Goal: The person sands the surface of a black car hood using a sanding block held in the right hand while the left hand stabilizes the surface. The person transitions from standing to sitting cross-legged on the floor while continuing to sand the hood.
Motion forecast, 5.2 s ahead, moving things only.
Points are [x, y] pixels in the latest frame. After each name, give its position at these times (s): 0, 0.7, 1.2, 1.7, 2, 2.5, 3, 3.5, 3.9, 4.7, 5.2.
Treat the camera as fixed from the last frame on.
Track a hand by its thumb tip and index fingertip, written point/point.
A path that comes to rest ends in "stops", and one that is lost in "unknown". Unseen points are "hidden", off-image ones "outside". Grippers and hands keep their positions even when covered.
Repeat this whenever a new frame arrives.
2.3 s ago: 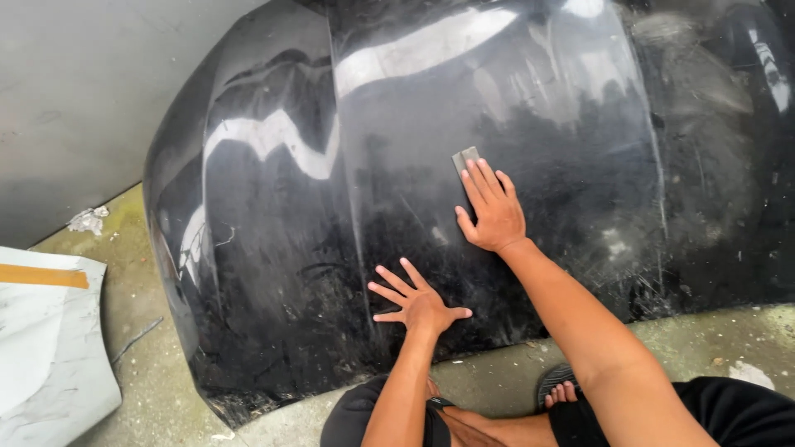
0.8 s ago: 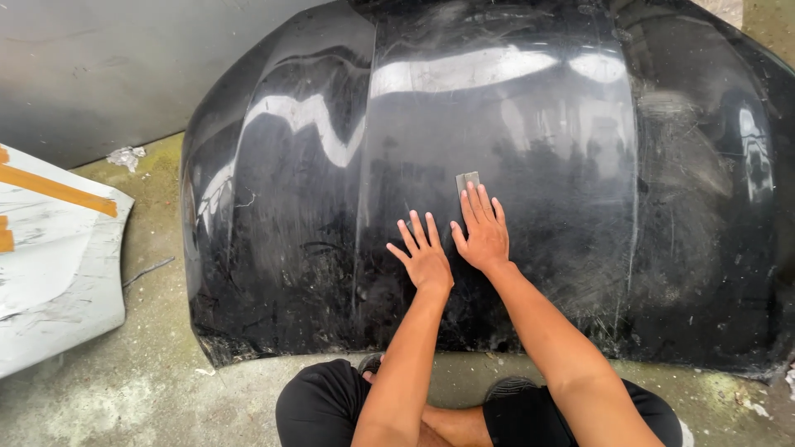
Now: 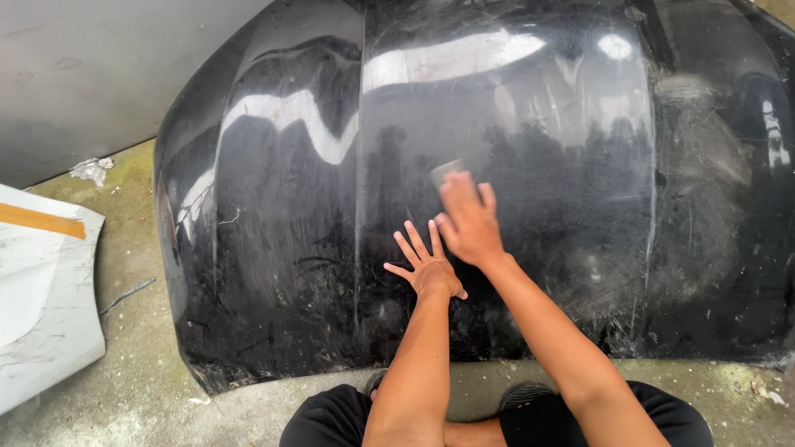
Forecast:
gray sanding block: [451, 176] [515, 161] [483, 176] [564, 152] [413, 181] [602, 141] [423, 176] [461, 177] [451, 188] [429, 193] [435, 147]
right hand: [438, 214]/[443, 183] [508, 194]/[507, 166] [497, 205]/[477, 181] [551, 191]/[553, 157] [428, 210]/[405, 189] [596, 176]/[591, 146] [447, 204]/[419, 188] [474, 204]/[453, 189] [474, 202]/[449, 200] [454, 206]/[429, 205] [451, 169]/[427, 159]

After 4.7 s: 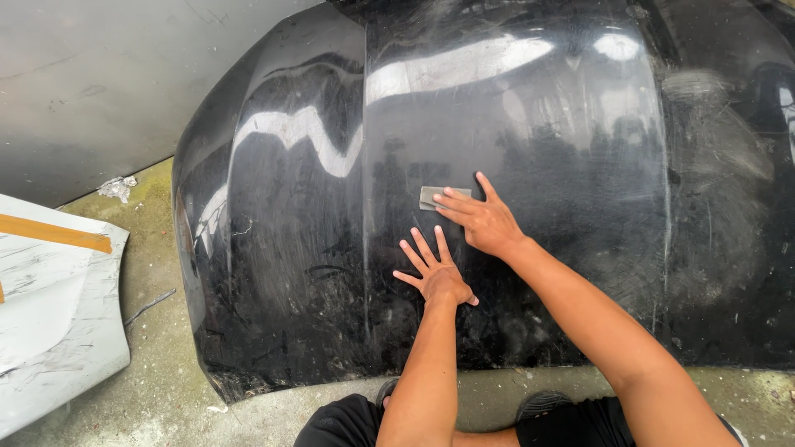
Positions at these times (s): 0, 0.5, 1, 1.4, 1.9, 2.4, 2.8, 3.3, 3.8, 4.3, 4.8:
gray sanding block: [439, 199] [443, 153] [479, 118] [516, 160] [457, 200] [417, 185] [409, 190] [405, 143] [395, 144] [592, 151] [467, 180]
right hand: [464, 211]/[439, 210] [460, 174]/[436, 165] [490, 159]/[469, 132] [537, 193]/[512, 173] [487, 215]/[456, 211] [450, 199]/[418, 195] [432, 205]/[406, 205] [424, 177]/[397, 158] [414, 172]/[387, 159] [598, 187]/[581, 159] [481, 209]/[459, 191]

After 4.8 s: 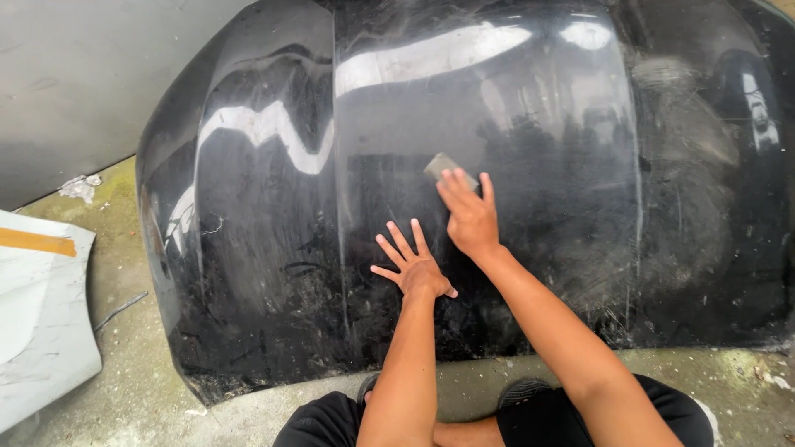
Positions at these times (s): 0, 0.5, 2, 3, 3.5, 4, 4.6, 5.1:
gray sanding block: [445, 173] [380, 119] [417, 195] [515, 158] [462, 177] [426, 187] [395, 189] [381, 147]
right hand: [460, 202]/[437, 184] [398, 151]/[373, 134] [442, 214]/[415, 208] [531, 188]/[508, 167] [492, 198]/[462, 190] [448, 210]/[427, 200] [418, 214]/[394, 198] [411, 177]/[379, 161]

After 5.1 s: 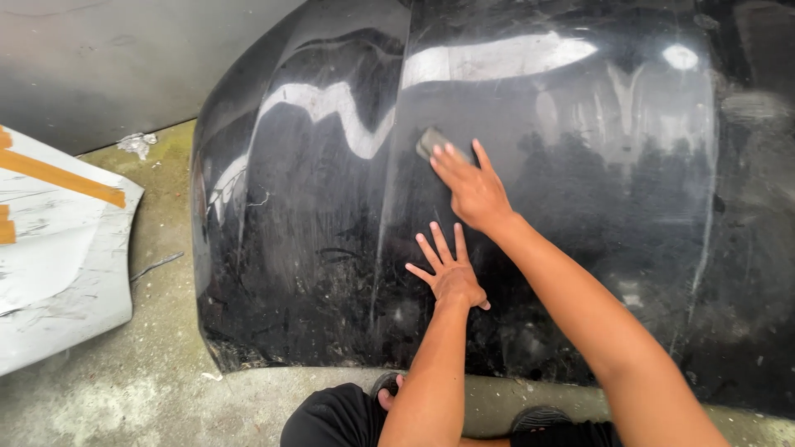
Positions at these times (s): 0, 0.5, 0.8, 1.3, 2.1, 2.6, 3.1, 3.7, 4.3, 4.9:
gray sanding block: [436, 147] [597, 139] [488, 199] [520, 173] [527, 172] stops
left hand: [479, 305]/[455, 227] [480, 308]/[454, 227] [483, 306]/[454, 226] [482, 306]/[453, 226] [413, 286]/[399, 250] [410, 287]/[397, 252] [409, 290]/[397, 252] [396, 278]/[377, 244] [399, 278]/[384, 248] [400, 275]/[385, 239]
right hand: [461, 181]/[431, 160] [593, 181]/[582, 149] [518, 220]/[487, 212] [504, 210]/[510, 182] [511, 204]/[517, 177] stops

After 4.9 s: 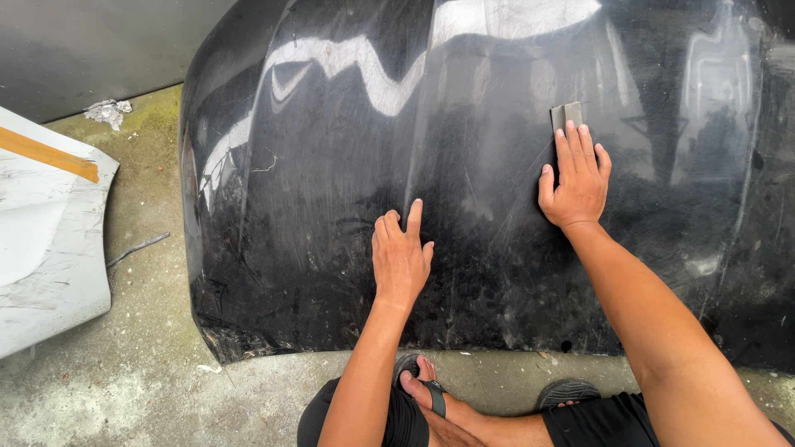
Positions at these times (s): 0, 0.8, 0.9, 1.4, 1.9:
left hand: [427, 245]/[413, 203] [429, 249]/[417, 213] [430, 248]/[417, 212] [432, 251]/[418, 212] [465, 232]/[430, 208]
right hand: [548, 164]/[558, 131] [547, 163]/[556, 155] [547, 162]/[557, 155] [548, 164]/[549, 157] [552, 166]/[561, 151]

